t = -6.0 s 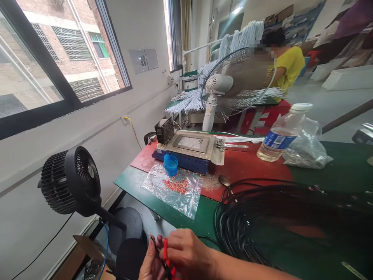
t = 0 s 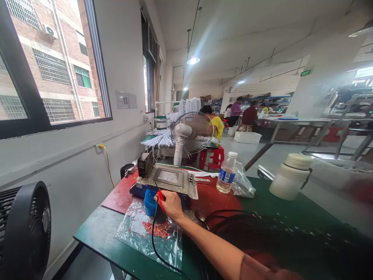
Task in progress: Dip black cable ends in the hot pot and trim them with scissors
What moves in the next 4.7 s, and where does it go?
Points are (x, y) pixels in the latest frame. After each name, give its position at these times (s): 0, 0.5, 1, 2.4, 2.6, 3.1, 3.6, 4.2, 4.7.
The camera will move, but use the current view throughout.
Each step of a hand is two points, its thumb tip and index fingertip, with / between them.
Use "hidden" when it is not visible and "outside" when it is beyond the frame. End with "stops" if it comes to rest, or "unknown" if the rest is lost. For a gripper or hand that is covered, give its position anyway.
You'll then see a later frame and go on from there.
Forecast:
red-handled scissors: (160, 198) (162, 265) outside outside stops
black cable with stripped ends: (153, 232) outside outside outside outside outside outside outside outside
right hand: (156, 195)/(158, 200) (160, 261)/(162, 268) outside outside outside outside outside outside outside

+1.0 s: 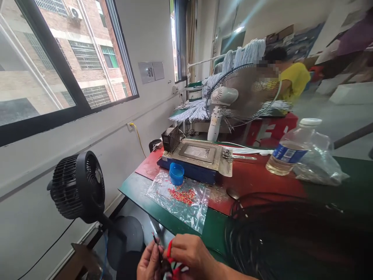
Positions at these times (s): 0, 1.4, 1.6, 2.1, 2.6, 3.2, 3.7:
red-handled scissors: (169, 254) (181, 255) stops
black cable with stripped ends: (161, 257) (156, 250) stops
right hand: (166, 273)/(170, 260) (171, 254)/outside (172, 257)/outside stops

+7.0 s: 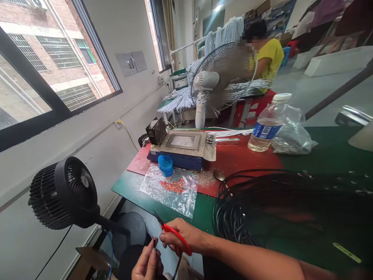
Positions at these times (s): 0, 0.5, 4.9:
red-handled scissors: (171, 231) (172, 255) hidden
black cable with stripped ends: (155, 245) (147, 247) hidden
left hand: (155, 249)/(151, 241) (149, 249)/(145, 243) (158, 136)/(152, 131)
right hand: (161, 240)/(167, 249) (163, 267)/(172, 277) unknown

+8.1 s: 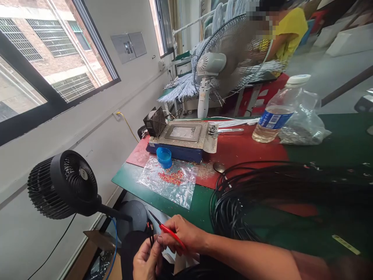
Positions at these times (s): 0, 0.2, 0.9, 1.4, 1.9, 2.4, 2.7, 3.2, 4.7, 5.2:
red-handled scissors: (167, 231) (168, 228) (169, 229) (167, 236) (169, 229) (169, 228) (170, 227) (169, 229) (160, 253) (181, 158)
black cable with stripped ends: (152, 239) (152, 238) (152, 239) (150, 239) (153, 239) (153, 241) (149, 237) (149, 238) (152, 242) (188, 209)
right hand: (159, 241)/(169, 249) (159, 231)/(169, 248) (159, 229)/(172, 253) (157, 249)/(175, 248) (158, 231)/(171, 248) (159, 231)/(172, 250) (158, 230)/(171, 248) (158, 236)/(170, 251) (161, 263)/(159, 258) (168, 162)/(166, 161)

